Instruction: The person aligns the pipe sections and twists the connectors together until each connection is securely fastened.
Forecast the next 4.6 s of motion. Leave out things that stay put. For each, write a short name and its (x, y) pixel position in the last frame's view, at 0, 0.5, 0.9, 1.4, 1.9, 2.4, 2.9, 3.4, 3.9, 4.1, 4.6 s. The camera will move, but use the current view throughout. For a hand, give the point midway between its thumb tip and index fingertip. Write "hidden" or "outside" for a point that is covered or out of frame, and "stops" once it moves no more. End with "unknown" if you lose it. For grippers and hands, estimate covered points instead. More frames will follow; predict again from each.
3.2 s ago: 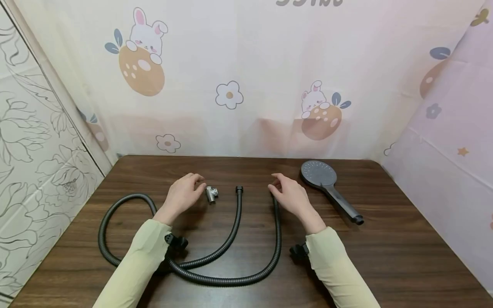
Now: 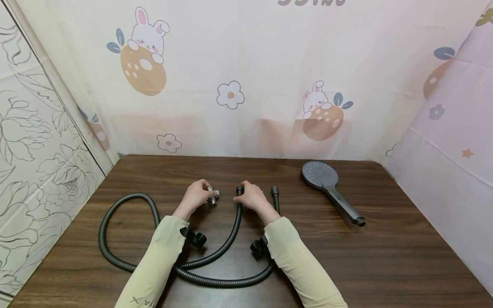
silver metal angle valve: (213, 195) (214, 196) (215, 196) (215, 194) (216, 191) (217, 189) (218, 187) (220, 185) stops
left hand: (221, 192) (222, 192) (222, 192) (223, 188) (225, 186) (225, 184) (227, 181) (229, 179) stops

